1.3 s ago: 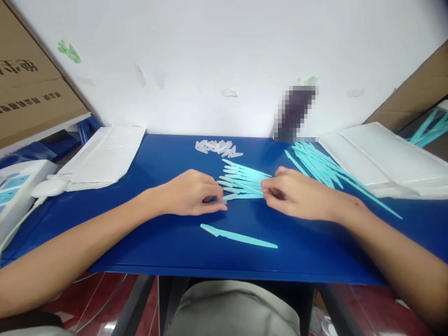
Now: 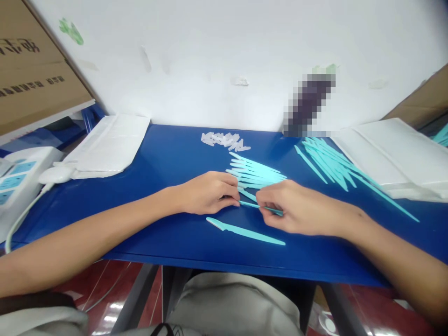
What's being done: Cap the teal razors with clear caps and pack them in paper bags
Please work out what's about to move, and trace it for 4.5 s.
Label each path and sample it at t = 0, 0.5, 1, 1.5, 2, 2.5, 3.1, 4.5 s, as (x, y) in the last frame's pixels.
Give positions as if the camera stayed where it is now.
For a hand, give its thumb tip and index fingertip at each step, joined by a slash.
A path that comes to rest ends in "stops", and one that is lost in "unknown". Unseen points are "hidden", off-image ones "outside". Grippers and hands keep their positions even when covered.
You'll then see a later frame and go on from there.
teal razor: (262, 208) (255, 196) (256, 200) (256, 200) (256, 200) (256, 200) hidden hidden
clear razor cap: (237, 202) (232, 188) (235, 195) (235, 195) (235, 195) (235, 195) hidden hidden
teal razor: (246, 232) (246, 232) (248, 230) (257, 215) (266, 210) (258, 211) hidden hidden
clear razor cap: hidden hidden hidden (216, 170) (229, 208) (232, 208) hidden hidden
bunch of capped teal razors: (256, 175) (256, 175) (256, 175) (256, 175) (256, 175) (256, 175) (255, 179) (249, 155)
left hand: (239, 203)/(238, 206) (222, 163)/(232, 149) (220, 164)/(220, 157) (210, 171)/(215, 173) (223, 208)/(222, 211) (233, 210)/(226, 212) (216, 169)/(220, 164) (275, 160)/(273, 123)
right hand: (271, 212)/(281, 216) (261, 201)/(281, 208) (265, 239)/(270, 239) (277, 216)/(277, 219) (282, 217)/(281, 215) (268, 216)/(265, 219) (254, 201)/(247, 160) (228, 174)/(227, 161)

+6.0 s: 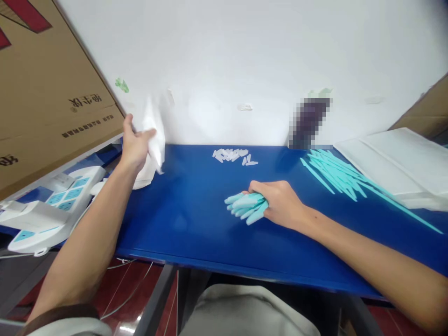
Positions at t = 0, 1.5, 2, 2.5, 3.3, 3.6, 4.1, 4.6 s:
white paper bag: hidden (254, 133) (339, 144) (380, 154) (415, 162) stops
bunch of teal razors: hidden hidden hidden hidden (329, 170) (326, 169) (305, 176) (252, 202)
right hand: (251, 201)/(255, 201) (273, 30)/(271, 84) unknown

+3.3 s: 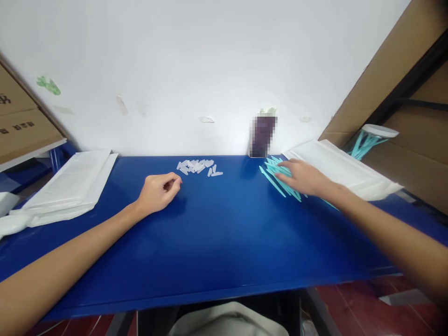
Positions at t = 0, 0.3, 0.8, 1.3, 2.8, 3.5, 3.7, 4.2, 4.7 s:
bunch of teal razors: (281, 177) (279, 176) (264, 184) (216, 217) (222, 217) (218, 217) stops
left hand: (180, 182)/(181, 188) (178, 181)/(179, 188) (182, 187)/(183, 192) (199, 224)/(209, 192) (204, 231)/(215, 212) (188, 190)/(185, 202) (190, 192)/(191, 199) (193, 196)/(192, 199) (202, 217)/(208, 203)
right hand: (277, 173)/(278, 168) (258, 170)/(266, 165) (257, 185)/(254, 174) (226, 223)/(208, 209) (245, 197)/(233, 194) (225, 206)/(216, 203) (222, 217)/(211, 206) (221, 220)/(210, 205) (221, 225)/(210, 203)

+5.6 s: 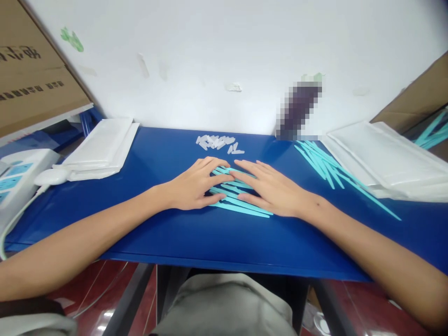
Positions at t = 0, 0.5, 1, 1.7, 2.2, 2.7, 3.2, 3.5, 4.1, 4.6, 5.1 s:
teal razor: hidden hidden hidden hidden hidden hidden (299, 158) (248, 166) (247, 170) (274, 162) (250, 161)
clear razor cap: hidden hidden hidden hidden hidden hidden hidden (227, 156) (216, 164) (200, 161) (227, 158)
left hand: (224, 197)/(234, 181) (231, 191)/(230, 164) (230, 203)/(236, 173) (213, 175)/(223, 173) (219, 184)/(225, 175) (217, 182)/(227, 166) (219, 179)/(227, 166) (216, 166)/(220, 156) (212, 167)/(217, 164) (197, 159)/(201, 158) (225, 159)/(225, 159)
right hand: (240, 197)/(231, 173) (240, 191)/(231, 168) (246, 195)/(233, 174) (245, 200)/(233, 183) (244, 202)/(235, 182) (274, 165)/(276, 155) (280, 162)/(281, 159) (252, 179)/(243, 172) (259, 177)/(246, 176) (278, 166)/(266, 161) (253, 160)/(244, 161)

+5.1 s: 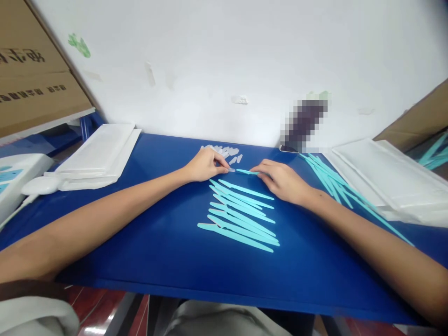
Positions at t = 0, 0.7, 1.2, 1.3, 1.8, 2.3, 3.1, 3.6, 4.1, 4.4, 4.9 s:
teal razor: (255, 174) (247, 173) (247, 179) stops
clear razor cap: (232, 170) (232, 172) (257, 182) stops
teal razor: (246, 190) (246, 190) (246, 190) (244, 188) (259, 193) (264, 173) (254, 178) (255, 179) (266, 181) (263, 183) (265, 185)
clear razor cap: hidden hidden hidden hidden hidden (219, 176) (239, 173) (241, 179) (236, 171) (237, 184) (238, 186)
left hand: (229, 171)/(229, 171) (232, 171)/(232, 172) (223, 162)/(233, 159) (224, 164)/(236, 156) (221, 167)/(226, 173) (210, 173)/(214, 170) (227, 171)/(226, 174) (232, 175)/(228, 179) (230, 174)/(230, 169) (232, 182)/(231, 181) (233, 183)/(231, 183)
right hand: (259, 174)/(249, 174) (247, 173)/(236, 173) (250, 193)/(250, 194) (254, 191)/(253, 194) (271, 194)/(270, 194) (271, 176)/(268, 177) (266, 182)/(257, 177) (268, 179)/(257, 180) (269, 181)/(260, 176) (267, 184)/(258, 183) (269, 185)/(259, 183)

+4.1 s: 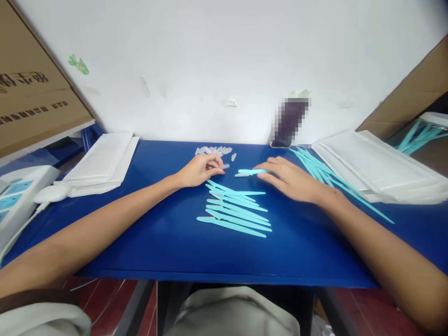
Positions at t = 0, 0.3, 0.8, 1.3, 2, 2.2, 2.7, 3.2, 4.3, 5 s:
clear razor cap: (225, 166) (228, 178) (228, 178) (233, 179) (234, 171) stops
teal razor: (244, 193) (244, 193) (244, 193) (244, 193) (244, 194) (244, 193) (256, 178) (252, 178) (248, 179) (248, 179)
clear razor cap: hidden hidden hidden hidden (221, 162) (217, 167) (222, 174) (226, 176) (233, 176) (233, 176)
teal razor: hidden hidden hidden hidden hidden hidden (234, 191) (234, 191) (236, 191) (247, 185)
left hand: (224, 172)/(224, 168) (227, 179)/(227, 179) (228, 180)/(226, 180) (232, 176)/(231, 178) (221, 166)/(222, 170) (218, 168)/(216, 172) (219, 177)/(217, 177) (222, 176)/(222, 177) (211, 164)/(218, 154) (213, 166)/(203, 173)
right hand: (260, 175)/(252, 172) (259, 178)/(251, 178) (261, 179)/(253, 179) (254, 181)/(243, 180) (245, 198)/(240, 199) (248, 192)/(246, 196) (265, 181)/(260, 182) (263, 179)/(257, 182) (246, 197)/(242, 200) (267, 191)/(261, 190)

